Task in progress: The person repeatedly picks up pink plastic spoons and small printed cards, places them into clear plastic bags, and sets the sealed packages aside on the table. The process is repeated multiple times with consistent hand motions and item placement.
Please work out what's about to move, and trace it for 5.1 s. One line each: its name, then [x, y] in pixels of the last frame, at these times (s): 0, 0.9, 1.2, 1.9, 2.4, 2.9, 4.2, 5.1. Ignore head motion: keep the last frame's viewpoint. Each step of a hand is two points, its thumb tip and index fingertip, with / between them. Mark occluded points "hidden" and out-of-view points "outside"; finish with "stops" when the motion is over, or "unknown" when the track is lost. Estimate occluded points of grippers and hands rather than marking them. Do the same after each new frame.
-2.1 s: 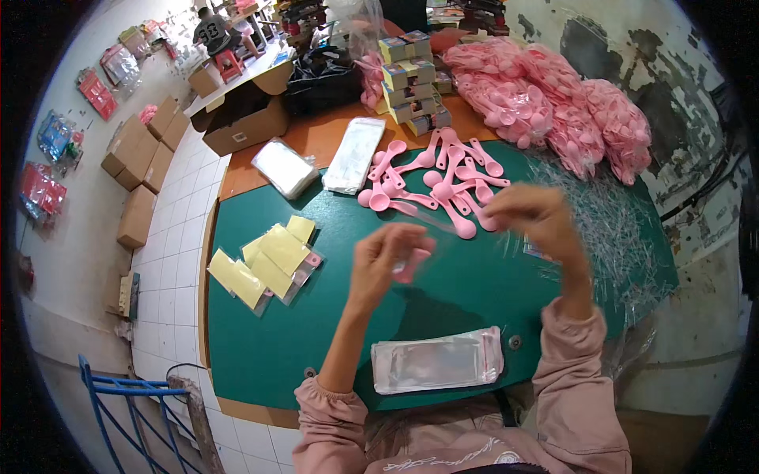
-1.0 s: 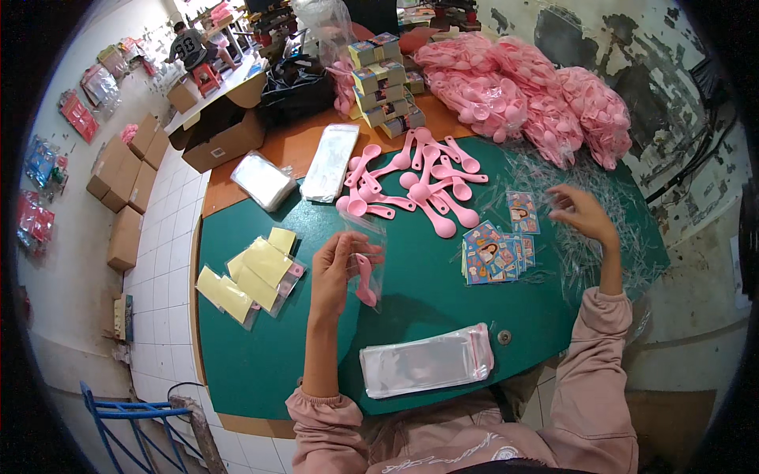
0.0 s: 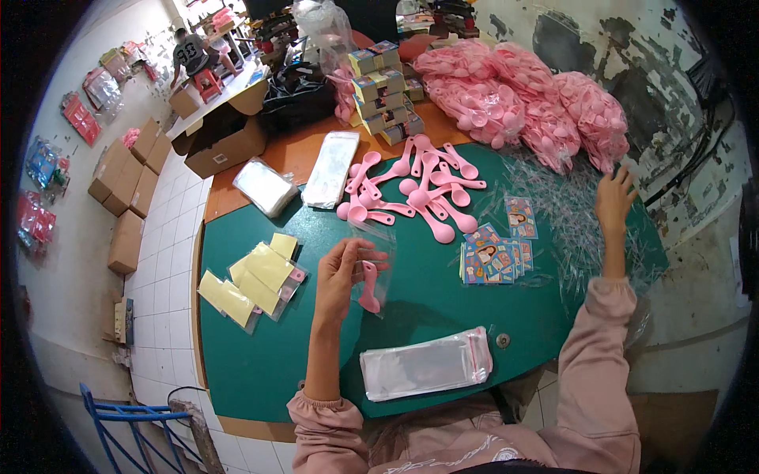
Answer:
clear bag with pink spoon: [371, 280] [383, 287] [398, 283] [412, 273] [384, 251] [397, 253] [394, 250] [396, 257]
printed card with yellow back: [489, 257] [428, 233] [424, 264] [412, 265] [385, 240] [397, 244] [392, 241] [394, 251]
left hand: [352, 242]/[370, 245] [378, 255]/[392, 254] [393, 268]/[398, 262] [373, 286]/[374, 262] [375, 286]/[371, 266] [376, 289]/[387, 281] [380, 282]/[391, 274] [391, 287]/[382, 286]
right hand: [584, 192]/[586, 181] [450, 220]/[440, 197] [427, 254]/[417, 240] [440, 266]/[437, 261] [410, 295]/[396, 269] [398, 311]/[395, 295] [420, 288]/[419, 260] [416, 271]/[423, 268]

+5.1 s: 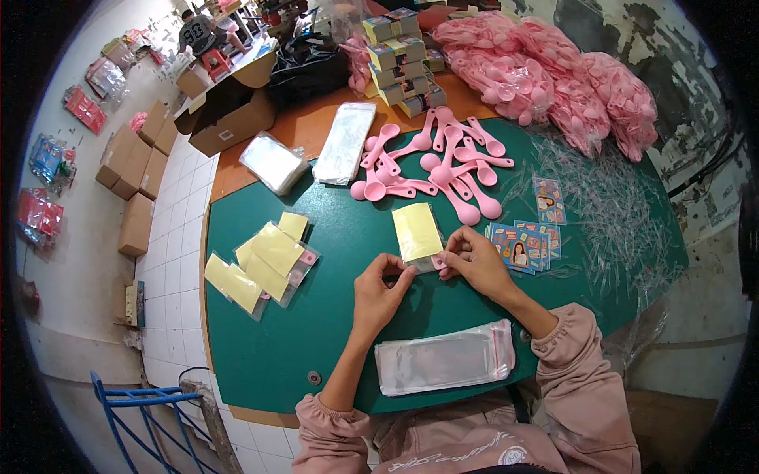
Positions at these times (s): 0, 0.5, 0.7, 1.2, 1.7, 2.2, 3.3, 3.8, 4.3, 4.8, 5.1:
clear bag with pink spoon: [419, 238] [405, 239] [298, 239] stops
printed card with yellow back: [416, 231] [403, 232] [295, 233] stops
clear plastic bag: hidden hidden hidden [450, 345] [422, 291] [413, 286] [407, 279] [400, 260] [389, 266] [399, 273] [393, 286]
pink plastic spoon: hidden [457, 205] [457, 199] [450, 209] [463, 218] [449, 223] [399, 286] [394, 273] [375, 273] [384, 289] [383, 295]
printed card with yellow back: hidden hidden hidden hidden hidden hidden [520, 250] [514, 240] [506, 234] [463, 206] [431, 217]
left hand: [412, 271]/[403, 269] [396, 270]/[390, 245] [312, 262]/[303, 246] [469, 332]/[468, 313] [424, 275]/[429, 268] [411, 253]/[406, 244] [413, 245]/[426, 253] [386, 226]/[409, 226] [378, 224]/[399, 225] [401, 248]/[415, 247] [398, 258]/[409, 254]
right hand: [440, 254]/[447, 251] [438, 254]/[440, 240] [450, 211]/[458, 194] [460, 217]/[461, 210] [482, 195]/[478, 186] [470, 212]/[473, 201] [438, 257]/[434, 236] [530, 250]/[529, 232] [521, 208]/[511, 200] [470, 190]/[460, 183] [444, 198]/[434, 192]

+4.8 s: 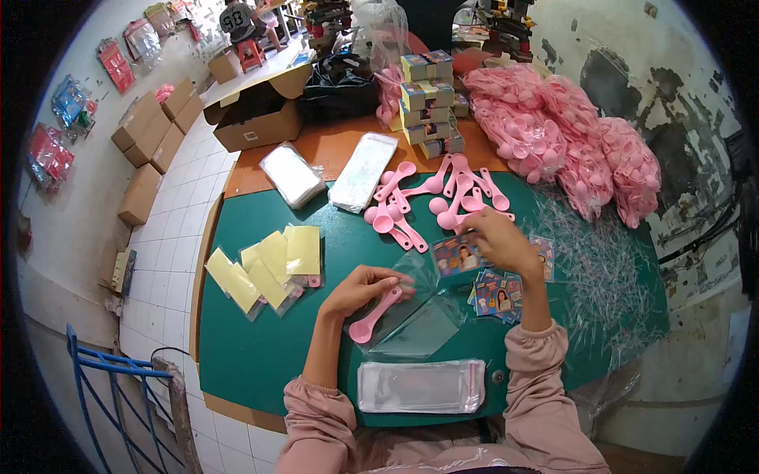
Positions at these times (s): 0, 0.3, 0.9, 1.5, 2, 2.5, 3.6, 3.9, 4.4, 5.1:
clear plastic bag: [391, 303] [384, 312] [391, 311] [392, 305] [405, 282] [409, 262] [416, 276] [413, 283] [412, 279] [418, 277]
pink plastic spoon: [375, 315] [373, 320] [379, 321] [380, 311] [405, 288] [406, 254] hidden hidden [417, 288] [429, 291]
printed card with yellow back: [460, 254] [430, 259] [411, 294] [398, 293] [404, 272] [405, 254] [417, 265] stops
left hand: [397, 282]/[410, 282] [393, 289]/[403, 288] [399, 286]/[410, 288] [396, 278]/[397, 248] [383, 284]/[387, 266] [399, 287]/[396, 268] [394, 306]/[391, 278] [394, 309]/[391, 277] [393, 301]/[410, 293] [408, 314]/[405, 298]
right hand: [470, 239]/[462, 231] [445, 244]/[436, 237] [413, 280]/[415, 269] [419, 283]/[419, 275] [430, 267]/[439, 267] [419, 273]/[423, 254] [405, 325]/[408, 314] [400, 340]/[402, 329] [520, 247]/[514, 229] [442, 300]/[445, 293]

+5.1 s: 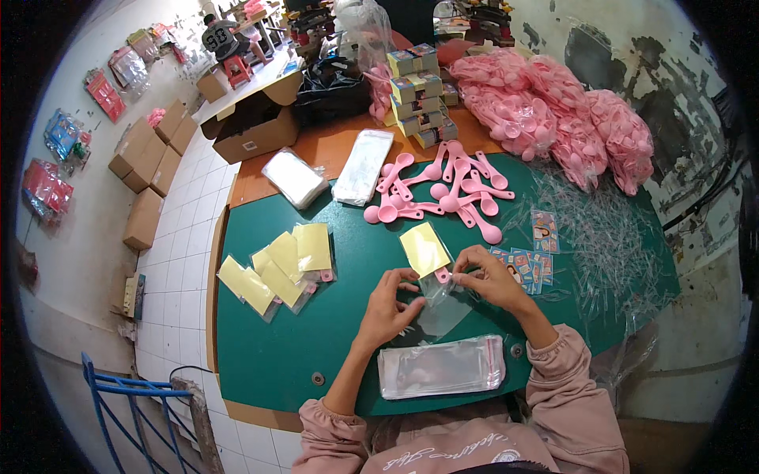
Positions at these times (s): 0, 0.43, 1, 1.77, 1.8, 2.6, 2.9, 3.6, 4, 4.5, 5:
clear plastic bag: [428, 258] [424, 260] [421, 258] [346, 254] stops
printed card with yellow back: [425, 250] [423, 253] [419, 253] [344, 249] stops
clear plastic bag: [444, 312] [444, 312] [444, 312] [439, 305] [441, 306] [422, 310] [429, 305] [419, 287] [420, 316] stops
pink plastic spoon: [484, 226] [484, 226] [484, 226] [483, 203] [486, 207] [455, 248] [434, 281] [402, 298] [410, 307] stops
printed card with yellow back: hidden hidden hidden hidden hidden hidden [521, 269] [512, 262] [463, 261] [466, 274] [465, 254]
left hand: [422, 297]/[418, 282] [422, 300]/[418, 287] [414, 289]/[406, 283] [437, 289]/[434, 275] [436, 291]/[434, 278] [423, 273]/[427, 267] [426, 268]/[436, 265] [405, 259]/[423, 259] [419, 268]/[434, 271] [424, 269]/[436, 274] [427, 273]/[440, 279]
right hand: [454, 280]/[456, 273] [451, 278]/[450, 273] [445, 274]/[448, 270] [488, 216]/[485, 198] [490, 215]/[487, 195] [483, 220]/[479, 220] [454, 244]/[455, 233] [523, 269]/[521, 247] [489, 248]/[474, 233] [485, 255]/[468, 241] [487, 246]/[470, 235]

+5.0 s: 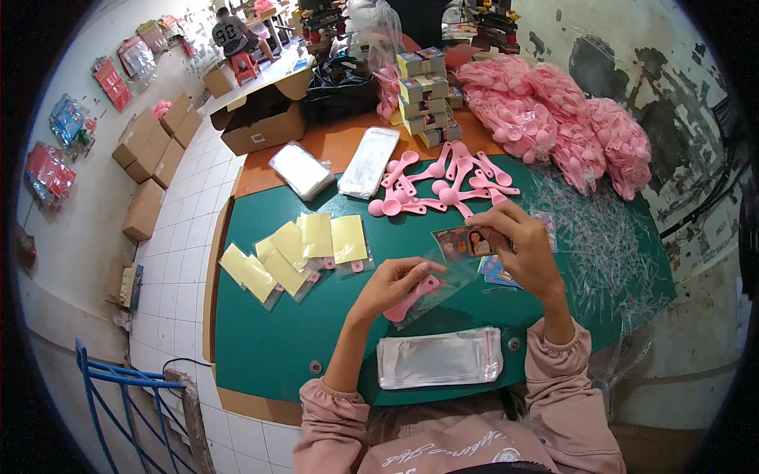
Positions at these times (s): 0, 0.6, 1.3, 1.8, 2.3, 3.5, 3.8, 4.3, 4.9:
clear plastic bag: [427, 288] [422, 285] [431, 296] [448, 256] [420, 249] [420, 252] [423, 259] [418, 257] [414, 254]
pink plastic spoon: [410, 300] [408, 297] [423, 307] [438, 262] hidden hidden hidden [430, 273] [425, 270]
printed card with yellow back: [466, 243] [465, 244] [437, 284] [438, 249] [419, 235] [418, 243] [421, 248] [416, 245] [413, 244]
left hand: [428, 264]/[440, 272] [425, 262]/[437, 269] [421, 286]/[418, 269] [407, 272]/[400, 248] [399, 287]/[392, 262] [411, 289]/[395, 258] [419, 290]/[406, 258] [405, 280]/[414, 275] [400, 277]/[410, 273]
right hand: [487, 238]/[471, 226] [490, 241]/[475, 223] [457, 276]/[450, 262] [458, 256]/[461, 252] [435, 299]/[429, 282] [419, 306]/[419, 296] [438, 307]/[438, 298] [480, 273]/[474, 249] [514, 234]/[517, 201]

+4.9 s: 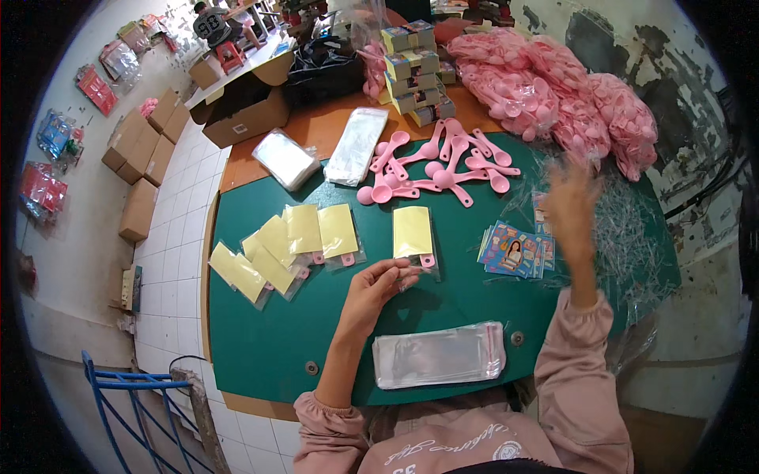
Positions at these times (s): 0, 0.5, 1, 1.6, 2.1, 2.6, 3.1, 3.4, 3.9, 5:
clear plastic bag: [340, 236] [340, 236] [340, 236] [340, 236] [272, 224] [242, 220] [221, 214] stops
printed card with yellow back: [338, 230] [338, 230] [338, 230] [338, 230] [272, 216] [242, 216] [220, 212] stops
clear plastic bag: [414, 242] [423, 247] [423, 250] [341, 216] [257, 215] hidden hidden hidden hidden hidden
pink plastic spoon: [426, 258] [438, 263] [438, 272] [350, 238] hidden hidden hidden hidden hidden hidden
printed card with yellow back: [412, 231] [420, 236] [421, 243] [339, 209] [254, 210] hidden hidden hidden hidden hidden
pink plastic spoon: [452, 187] [452, 187] [452, 187] [459, 180] [467, 198] [488, 225] [494, 213] [516, 187] [550, 229] [457, 227]
clear plastic bag: hidden hidden hidden hidden hidden hidden hidden hidden [448, 350] [415, 289]
bunch of yellow-backed spoon packages: [255, 262] [255, 262] [255, 262] [255, 262] [222, 255] [217, 222] hidden hidden hidden hidden
left hand: [399, 267]/[410, 261] [413, 290]/[413, 266] [415, 277]/[405, 275] [337, 248]/[335, 225] [261, 238]/[254, 223] [217, 232]/[216, 231] [249, 226]/[236, 209] [430, 245]/[433, 226] [473, 327]/[471, 303] [424, 257]/[422, 246]
right hand: [522, 217]/[526, 182] [447, 274]/[449, 267] [446, 264]/[449, 262] [452, 222]/[457, 202] [489, 203]/[487, 194] [513, 226]/[510, 218] [527, 216]/[524, 207] [549, 187]/[543, 179] [576, 217]/[573, 206] [485, 205]/[490, 194]

